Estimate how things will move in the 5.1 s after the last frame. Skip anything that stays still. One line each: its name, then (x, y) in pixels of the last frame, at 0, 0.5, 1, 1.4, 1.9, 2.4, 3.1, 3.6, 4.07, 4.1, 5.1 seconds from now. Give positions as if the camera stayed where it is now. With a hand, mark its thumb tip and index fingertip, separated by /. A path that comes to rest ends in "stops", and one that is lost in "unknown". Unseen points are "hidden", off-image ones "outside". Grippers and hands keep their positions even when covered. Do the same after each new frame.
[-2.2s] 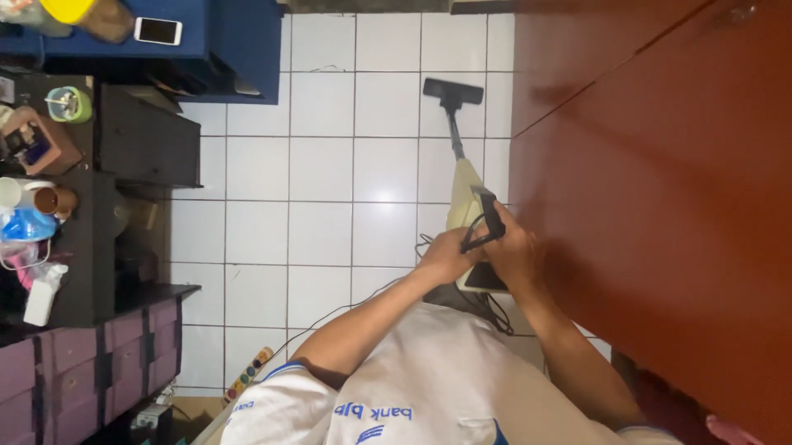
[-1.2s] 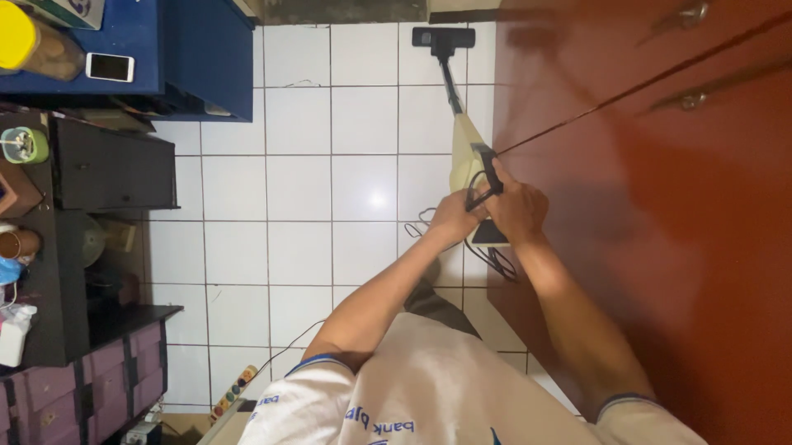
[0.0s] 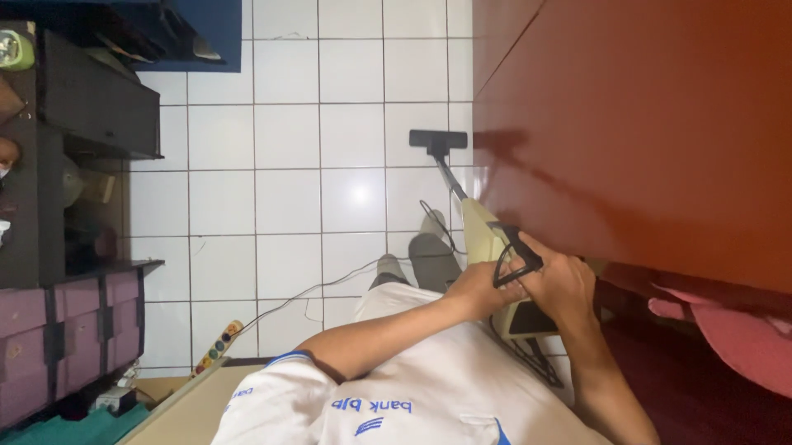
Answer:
cream and black stick vacuum cleaner: (480, 231) (503, 189) (498, 130) (491, 82) (469, 2) (456, 5) (426, 176) (414, 185) (380, 93) (378, 86) outside
left hand: (523, 292)/(509, 291) (544, 246)/(527, 243) (519, 192)/(508, 186) (513, 139)/(503, 135) (494, 55)/(485, 60) (480, 55)/(473, 60) (473, 218)/(463, 218) (463, 231)/(458, 227) (419, 146)/(415, 149) (417, 139)/(412, 143) (363, 37)/(359, 47)
right hand: (512, 261)/(523, 234) (533, 214)/(541, 192) (513, 168)/(520, 142) (508, 116)/(516, 91) (488, 36)/(494, 12) (483, 42)/(483, 16) (459, 190)/(467, 170) (448, 206)/(451, 185) (413, 125)/(407, 101) (412, 119)/(406, 94) outside

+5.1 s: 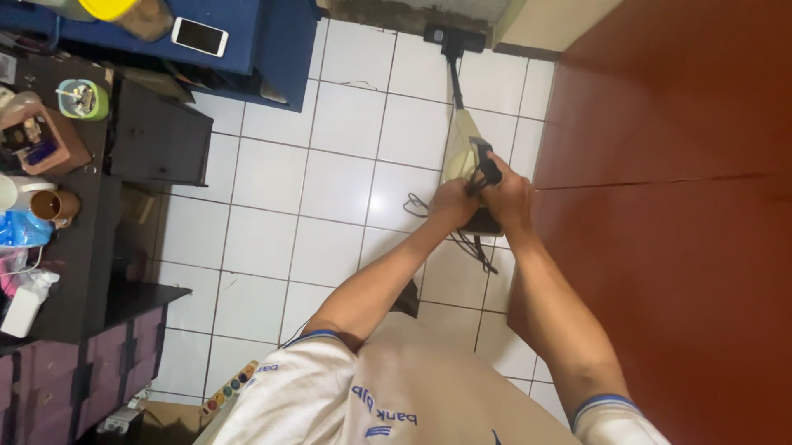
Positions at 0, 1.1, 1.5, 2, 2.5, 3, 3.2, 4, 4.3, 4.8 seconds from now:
cream and black stick vacuum cleaner: (467, 143) (394, 439) (381, 397) (366, 265) (379, 168) (398, 95) (386, 92) (268, 255) (250, 322) (251, 365)
left hand: (481, 193)/(471, 195) outside outside/(406, 444) (391, 332)/(383, 320) (397, 228)/(398, 217) (409, 152)/(404, 148) (398, 149)/(394, 149) (286, 333)/(292, 318) (271, 407)/(280, 390) (276, 442)/(278, 422)
right hand: (478, 172)/(490, 149) outside/(436, 440) (403, 435)/(414, 403) (386, 309)/(393, 282) (394, 201)/(402, 181) (408, 144)/(415, 109) (397, 130)/(402, 103) (280, 302)/(300, 271) (263, 371)/(285, 338) (265, 407)/(284, 377)

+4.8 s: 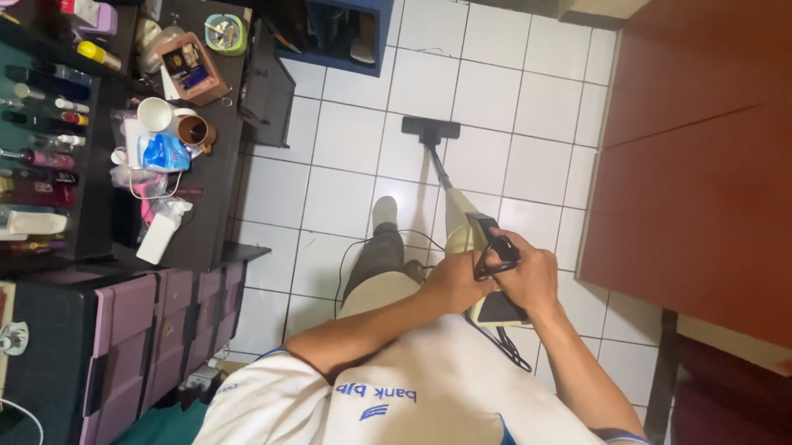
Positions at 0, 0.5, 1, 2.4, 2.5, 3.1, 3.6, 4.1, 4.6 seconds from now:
cream and black stick vacuum cleaner: (463, 221) (456, 143) (459, 65) (454, 55) (451, 58) (442, 22) (440, 55) (439, 114) (491, 205)
left hand: (496, 287)/(489, 276) (478, 208)/(469, 201) (481, 119)/(471, 112) (482, 107)/(469, 104) (478, 116)/(465, 113) (459, 69)/(455, 64) (472, 104)/(467, 101) (491, 165)/(495, 149) (565, 253)/(556, 242)
right hand: (488, 253)/(496, 230) (470, 181)/(480, 158) (478, 89)/(484, 71) (472, 73)/(480, 54) (468, 80)/(476, 58) (453, 37)/(459, 23) (458, 71)/(468, 54) (472, 131)/(475, 113) (540, 228)/(527, 204)

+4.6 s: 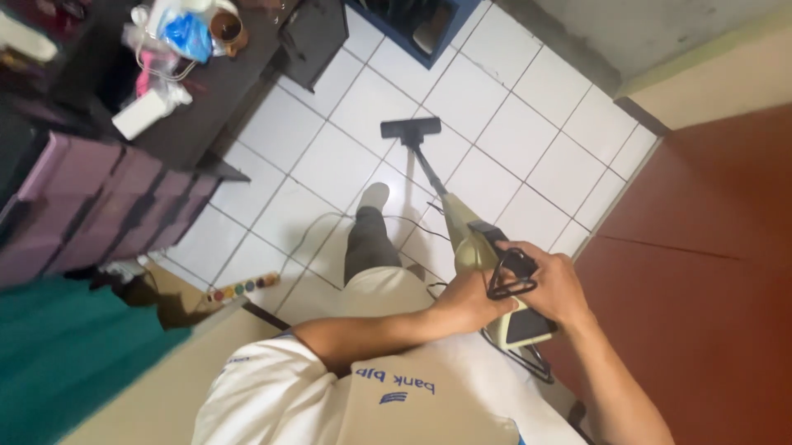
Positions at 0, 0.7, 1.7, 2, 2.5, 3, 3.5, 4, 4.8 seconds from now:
cream and black stick vacuum cleaner: (469, 230) (532, 178) (536, 80) (564, 85) (656, 119) (577, 124) (512, 140) (581, 211) (565, 229)
left hand: (514, 306)/(511, 292) (623, 223)/(613, 217) (599, 78)/(576, 79) (628, 82)/(599, 87) (759, 109)/(734, 116) (651, 123)/(628, 130) (574, 147)/(555, 152) (665, 213)/(631, 196) (635, 234)/(621, 235)
right hand: (503, 272)/(502, 245) (603, 204)/(595, 169) (577, 70)/(566, 48) (602, 75)/(583, 51) (724, 96)/(692, 77) (628, 115)/(601, 93) (547, 136)/(528, 111) (642, 205)/(612, 177) (614, 230)/(589, 202)

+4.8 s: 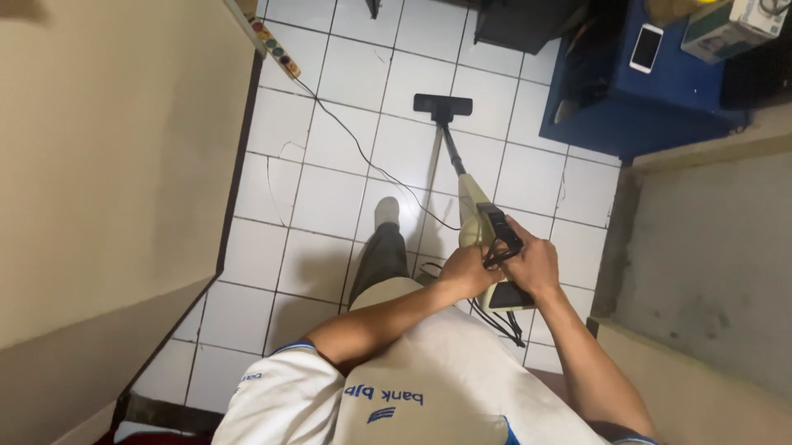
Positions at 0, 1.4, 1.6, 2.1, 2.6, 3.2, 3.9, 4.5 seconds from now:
cream and black stick vacuum cleaner: (475, 209) (445, 78) (449, 55) (467, 6) outside (402, 81) (375, 79) outside
left hand: (501, 275)/(493, 270) (469, 139)/(459, 143) (469, 110)/(460, 115) (484, 50)/(473, 59) (490, 37)/(478, 39) (420, 142)/(408, 142) (399, 137)/(396, 134) (429, 32)/(420, 45)
right hand: (497, 244)/(510, 216) (467, 115)/(478, 93) (468, 87)/(479, 66) (480, 30)/(494, 12) outside (421, 107)/(438, 87) (398, 107)/(412, 81) (424, 12)/outside

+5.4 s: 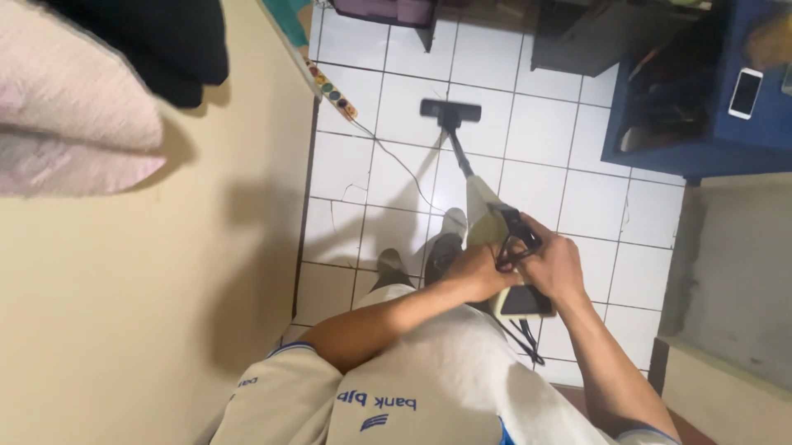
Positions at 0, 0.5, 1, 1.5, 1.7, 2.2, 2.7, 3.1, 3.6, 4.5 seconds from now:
cream and black stick vacuum cleaner: (485, 210) (456, 277) (446, 215) (450, 252) (449, 246) (410, 151) (380, 101) (391, 148) (401, 187) (418, 178)
left hand: (520, 281)/(508, 267) (505, 346)/(507, 319) (481, 263)/(462, 257) (487, 311)/(478, 287) (485, 305)/(472, 301) (439, 205)/(429, 206) (402, 155)/(396, 159) (425, 211)/(415, 207) (444, 257)/(439, 251) (461, 250)/(463, 231)
right hand: (516, 247)/(525, 212) (494, 308)/(498, 272) (467, 238)/(470, 211) (474, 283)/(480, 252) (475, 278)/(478, 246) (430, 182)/(434, 154) (394, 132)/(403, 106) (415, 191)/(421, 157) (431, 233)/(433, 197) (453, 215)/(458, 186)

